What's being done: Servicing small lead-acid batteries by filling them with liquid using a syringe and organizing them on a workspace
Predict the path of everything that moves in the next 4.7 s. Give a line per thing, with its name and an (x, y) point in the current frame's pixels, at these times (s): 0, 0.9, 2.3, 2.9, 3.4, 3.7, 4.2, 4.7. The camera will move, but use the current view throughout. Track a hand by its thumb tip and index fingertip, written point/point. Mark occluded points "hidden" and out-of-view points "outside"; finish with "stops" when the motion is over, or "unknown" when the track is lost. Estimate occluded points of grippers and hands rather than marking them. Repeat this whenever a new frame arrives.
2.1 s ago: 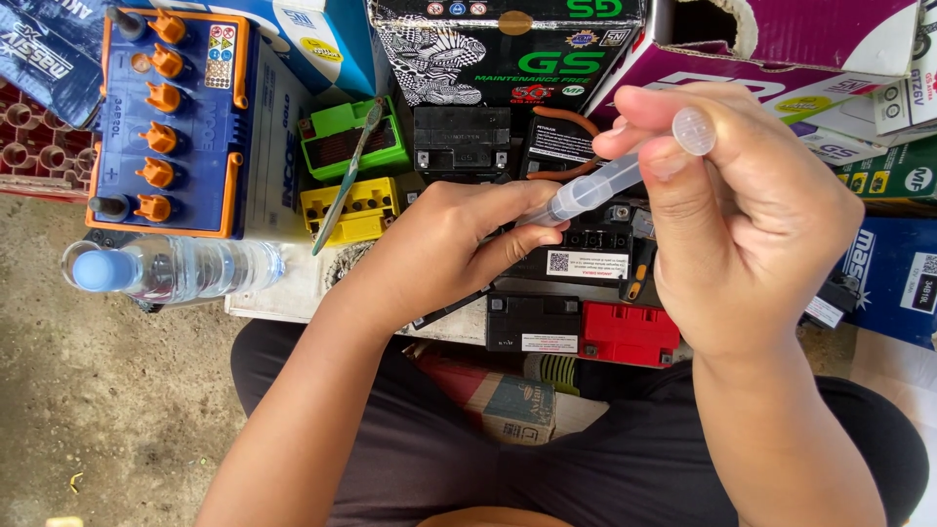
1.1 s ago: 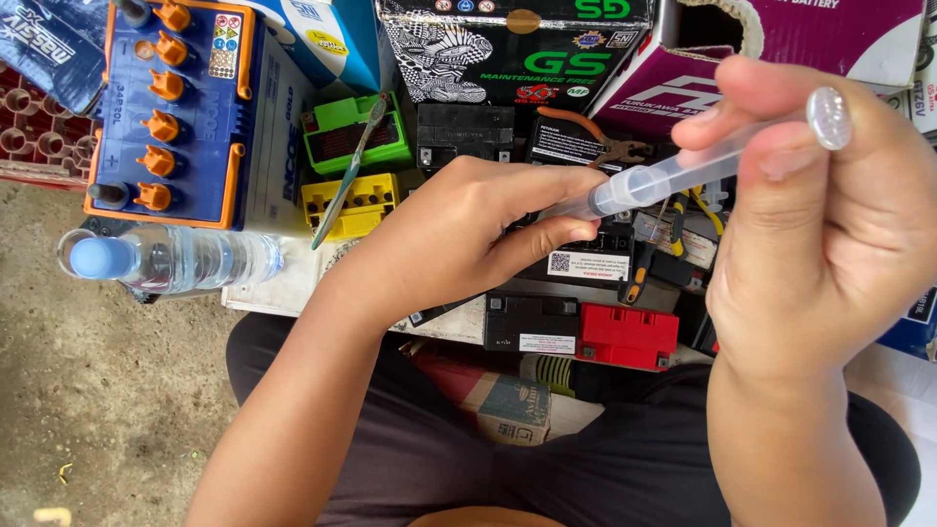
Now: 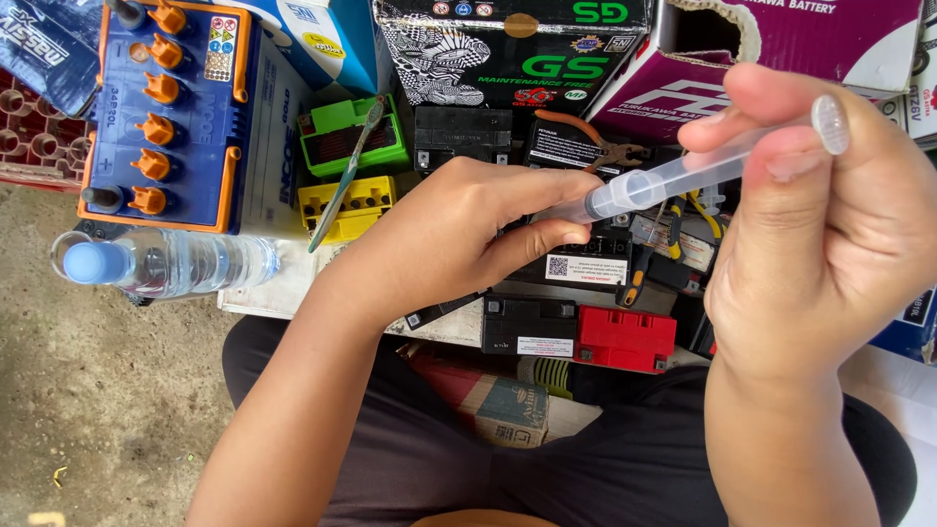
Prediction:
clear plastic syringe: (653, 186) (665, 189) (683, 193) (668, 211) (649, 232) (643, 243) (648, 236) (665, 227)
left hand: (581, 236)/(603, 204) (584, 237)/(606, 202) (595, 242)/(618, 211) (589, 256)/(614, 224) (576, 266)/(601, 224) (575, 273)/(601, 238) (570, 268)/(594, 241) (573, 259)/(602, 228)
right hand: (788, 131)/(755, 91) (822, 140)/(790, 89) (861, 145)/(816, 89) (836, 181)/(797, 108) (784, 220)/(749, 151) (770, 245)/(733, 167) (792, 227)/(756, 159) (839, 213)/(791, 137)

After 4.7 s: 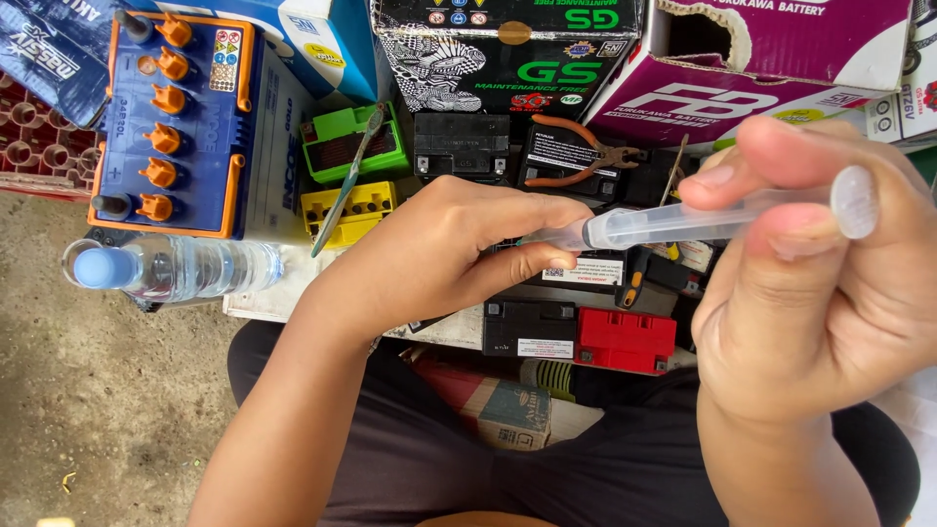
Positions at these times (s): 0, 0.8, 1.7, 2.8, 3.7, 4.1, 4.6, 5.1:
clear plastic syringe: (651, 225) (656, 222) (659, 217) outside outside outside outside outside
left hand: (564, 259)/(593, 228) (566, 257)/(596, 222) (571, 252)/(597, 217) outside outside (880, 521)/outside outside outside
right hand: (812, 208)/(770, 136) (809, 207)/(770, 134) (817, 208)/(784, 132) outside outside outside outside outside

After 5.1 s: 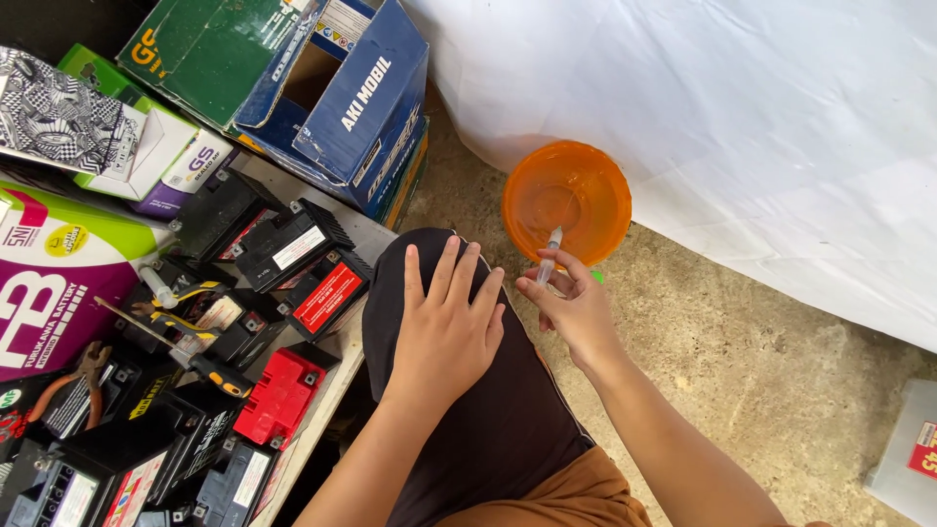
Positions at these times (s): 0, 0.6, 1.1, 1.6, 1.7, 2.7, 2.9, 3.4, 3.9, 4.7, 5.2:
clear plastic syringe: (549, 256) (548, 255) (532, 256) (530, 258) (533, 254) (520, 231) (464, 236) (162, 385) outside outside outside
left hand: (500, 304)/(499, 273) (498, 302)/(490, 264) (497, 287)/(483, 254) (496, 285)/(484, 257) (495, 286)/(484, 257) (457, 311)/(468, 288) (430, 343)/(446, 325) (306, 493)/(317, 480) outside outside outside
right hand: (518, 282)/(538, 252) (521, 271)/(538, 252) (506, 279)/(522, 251) (506, 276)/(521, 247) (506, 275)/(519, 249) (500, 270)/(510, 243) (456, 287)/(463, 252) (198, 412)/(174, 330) outside outside outside

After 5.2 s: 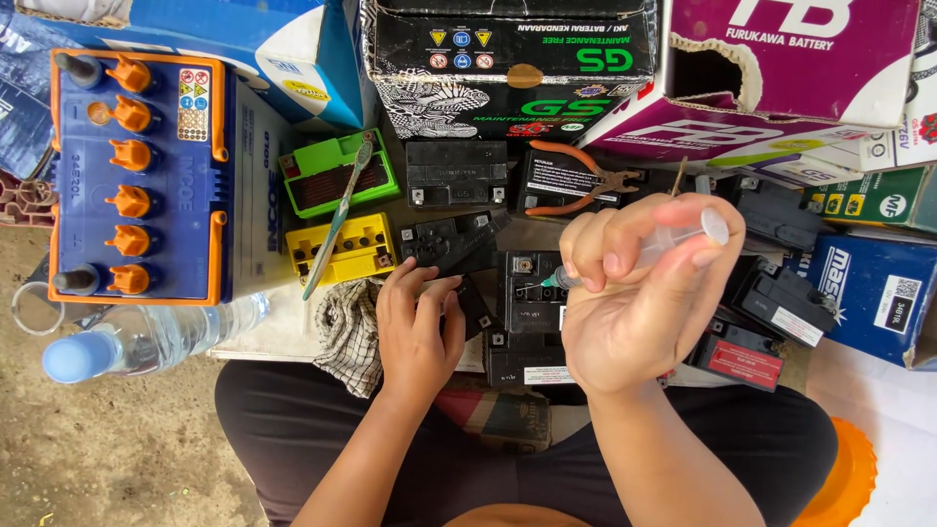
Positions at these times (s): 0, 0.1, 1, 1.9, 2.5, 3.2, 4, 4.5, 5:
clear plastic syringe: (644, 253) (644, 249) (623, 272) (645, 263) (645, 251) (734, 380) (712, 409) (706, 400) (716, 392)
green and white toothbrush: (340, 215) (340, 215) (340, 215) (340, 215) (340, 215) (340, 215) (378, 281) (379, 282) (321, 183)
left hand: (448, 296)/(454, 278) (447, 296)/(452, 280) (439, 299)/(448, 282) (440, 299)/(449, 282) (440, 299)/(449, 282) (345, 324)/(345, 299) (379, 279)/(375, 269) (397, 278)/(396, 268) (341, 212)/(318, 187)
right hand: (711, 247)/(653, 223) (706, 243)/(649, 220) (680, 278)/(639, 252) (734, 265)/(664, 245) (743, 255)/(662, 231) (908, 462)/(780, 371) (841, 451)/(738, 394) (839, 439)/(733, 385) (845, 432)/(742, 376)

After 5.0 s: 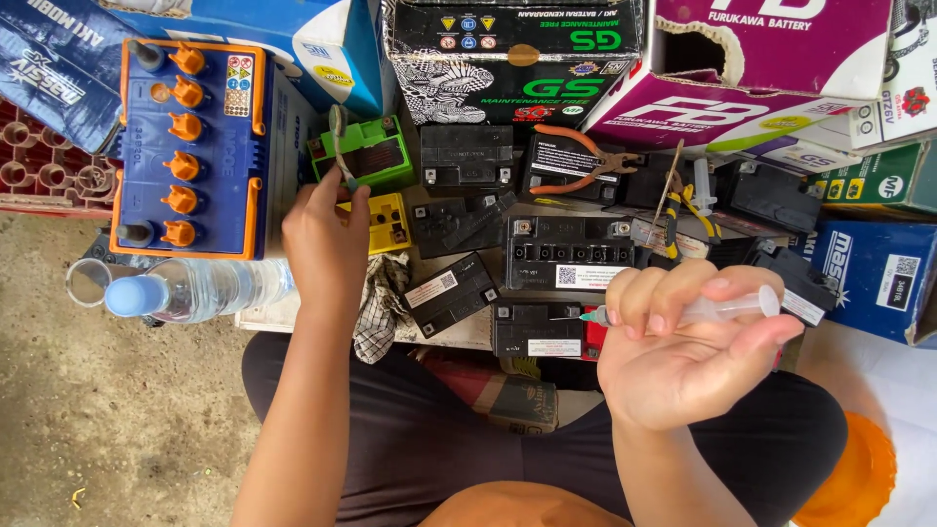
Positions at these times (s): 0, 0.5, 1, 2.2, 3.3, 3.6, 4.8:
clear plastic syringe: (682, 310) (686, 304) (687, 309) (695, 315) (726, 318) (728, 316) (658, 247)
green and white toothbrush: (343, 164) (342, 150) (338, 154) (334, 192) stops
checkered cloth rag: (379, 307) (379, 307) (379, 307) (406, 327) (463, 304) (478, 296) (380, 314)
left hand: (360, 189)/(340, 167) (354, 171)/(323, 136) (347, 179)/(329, 150) (397, 338)/(383, 300) (444, 302)/(433, 281) (458, 293)/(449, 271) (346, 314)/(363, 305)
right hand: (790, 331)/(706, 296) (795, 323)/(713, 290) (795, 326)/(710, 295) (809, 333)/(724, 298) (827, 339)/(754, 303) (805, 336)/(777, 302) (777, 230)/(675, 239)

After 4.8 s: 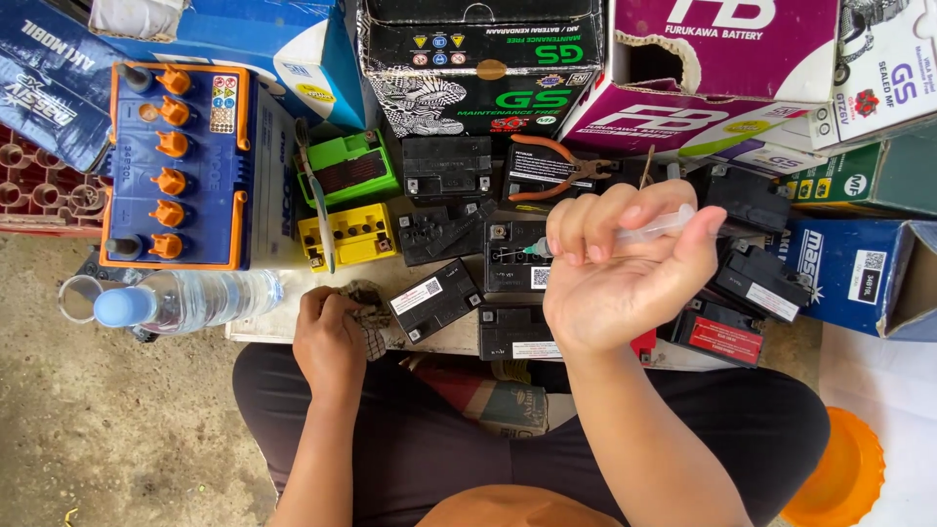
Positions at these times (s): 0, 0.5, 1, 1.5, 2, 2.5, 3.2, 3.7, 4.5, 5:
clear plastic syringe: (612, 236) (600, 241) (696, 310) (540, 433) (427, 347) (364, 267) (347, 207) (380, 210) stops
checkered cloth rag: (365, 315) (362, 295) (366, 308) (376, 381) stops
left hand: (334, 319)/(352, 310) (382, 316)/(363, 283) (377, 326)/(364, 289) (455, 366)/(469, 347) (418, 325)/(424, 312) (367, 251)/(344, 237) (355, 196)/(339, 189) (411, 246)/(408, 225) (422, 256)/(427, 229) (487, 272)/(499, 241)
right hand: (714, 214)/(626, 227) (660, 218)/(615, 217) (691, 324)/(715, 292) (508, 436)/(546, 446) (476, 419)/(503, 397) (589, 393)/(601, 366) (615, 376)/(630, 367) (624, 375)/(643, 369) (624, 364)/(643, 356) (627, 367)/(645, 359)

